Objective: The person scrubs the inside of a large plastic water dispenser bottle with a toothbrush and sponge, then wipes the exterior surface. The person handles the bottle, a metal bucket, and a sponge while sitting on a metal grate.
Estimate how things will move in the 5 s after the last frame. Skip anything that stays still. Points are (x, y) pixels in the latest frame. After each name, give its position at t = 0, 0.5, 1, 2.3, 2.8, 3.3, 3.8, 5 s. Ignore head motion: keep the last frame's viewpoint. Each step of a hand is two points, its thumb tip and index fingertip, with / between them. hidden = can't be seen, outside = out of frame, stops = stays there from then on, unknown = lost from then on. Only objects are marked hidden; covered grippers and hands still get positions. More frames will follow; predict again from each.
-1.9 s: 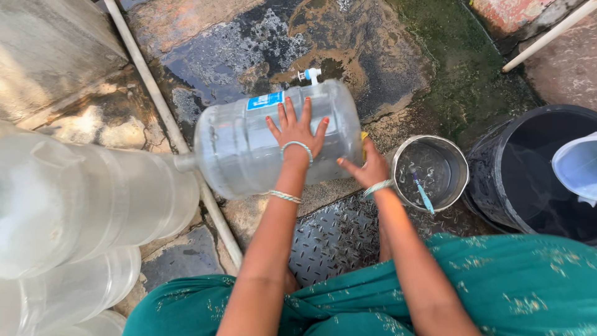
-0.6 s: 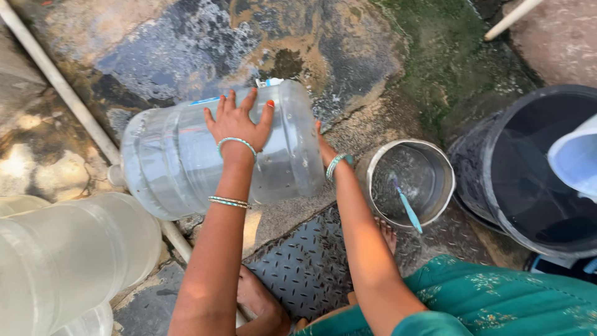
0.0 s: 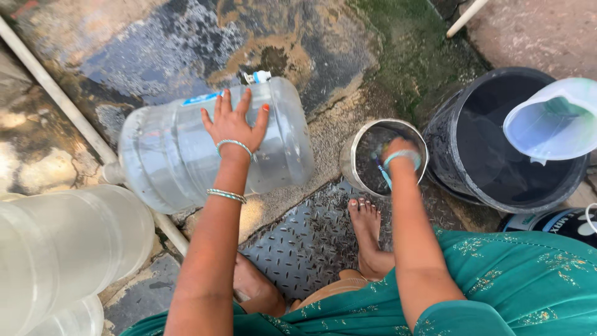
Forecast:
clear water bottle with blue label and tap: (215, 147) (214, 139) (211, 137) (214, 150) (242, 166) (244, 170) (252, 161) (250, 149)
yellow sponge: (375, 143) (294, 116) (282, 69) (384, 144) (362, 121) (207, 166) (166, 171) (324, 114)
left hand: (265, 109)/(247, 91) (263, 100)/(245, 84) (260, 97)/(243, 82) (266, 109)/(243, 95) (195, 158)/(174, 148) (184, 176)/(176, 165) (151, 182)/(159, 164) (189, 182)/(167, 185)
right hand: (383, 153)/(393, 149) (305, 131)/(303, 121) (299, 68)/(279, 74) (380, 142)/(386, 136) (366, 111)/(368, 107) (226, 179)/(224, 156) (183, 195)/(176, 173) (310, 110)/(337, 105)

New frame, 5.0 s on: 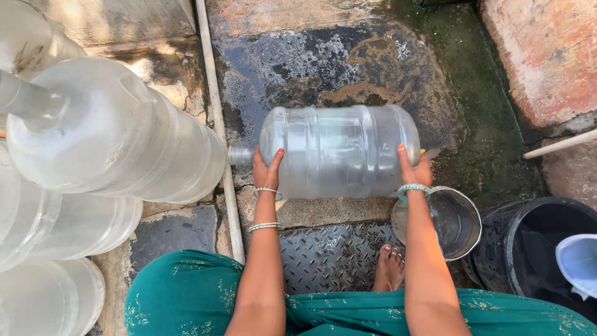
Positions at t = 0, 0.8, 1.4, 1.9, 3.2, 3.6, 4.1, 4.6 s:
clear water bottle with blue label and tap: (338, 152) (341, 161) (337, 160) (316, 134) (395, 175) (349, 177) (329, 200) (472, 69)
yellow sponge: (422, 152) (411, 157) (419, 156) (387, 194) hidden (377, 223) stops
left hand: (284, 151)/(257, 146) (289, 142)/(259, 142) (249, 147)/(251, 158) (244, 106)/(235, 83) outside (159, 216)/(148, 172) (225, 137)/(209, 114) (208, 112)/(226, 105)
right hand: (399, 147)/(418, 155) (375, 167)/(405, 151) (393, 171)/(424, 158) (415, 180)/(387, 189) (522, 180)/(508, 152) (492, 178)/(472, 152) (415, 181)/(399, 176) outside

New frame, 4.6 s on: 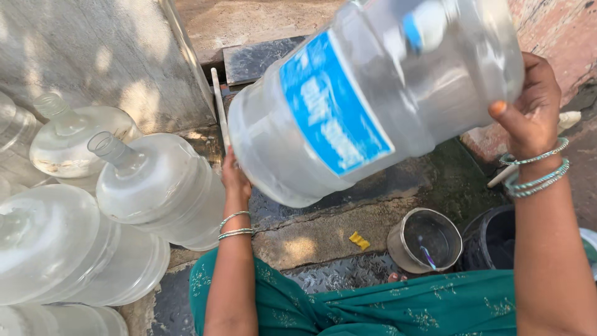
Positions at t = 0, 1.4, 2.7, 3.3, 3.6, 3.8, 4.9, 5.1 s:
clear water bottle with blue label and tap: (368, 98) (363, 162) (337, 193) (379, 119) (351, 194) (341, 181) (355, 171) (395, 100)
left hand: (227, 149)/(239, 147) (245, 139)/(246, 154) (227, 150)/(229, 165) (223, 138)/(224, 143) (237, 152)/(235, 169) (233, 154)/(232, 161) (245, 146)/(238, 151) (224, 143)/(214, 128)
right hand: (487, 112)/(499, 70) (469, 154)/(450, 155) (417, 171)/(412, 177) (496, 148)/(478, 128) (441, 171)/(429, 179) (425, 167)/(420, 170) (442, 163)/(435, 165) (540, 157)/(514, 130)

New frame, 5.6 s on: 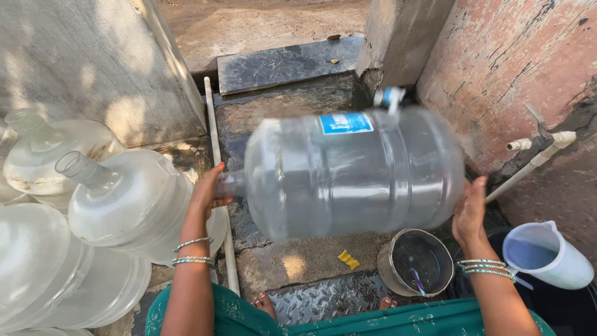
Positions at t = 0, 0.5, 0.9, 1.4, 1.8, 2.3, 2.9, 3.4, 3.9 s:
clear water bottle with blue label and tap: (350, 173) (351, 131) (361, 146) (332, 218) (388, 146) (339, 218) (370, 151) (328, 232) (389, 146)
left hand: (219, 170)/(222, 179) (198, 168)/(199, 158) (215, 165)/(215, 167) (223, 176)/(218, 198) (202, 165)/(200, 159) (216, 171)/(221, 187) (201, 158)/(197, 156) (214, 176)/(210, 194) (188, 174)/(182, 164)
right hand: (481, 185)/(446, 180) (487, 175)/(474, 147) (485, 173)/(462, 156) (421, 190)/(414, 197) (521, 183)/(497, 154) (429, 189)/(418, 199) (511, 191)/(487, 166) (425, 201)/(413, 201) (525, 187)/(498, 165)

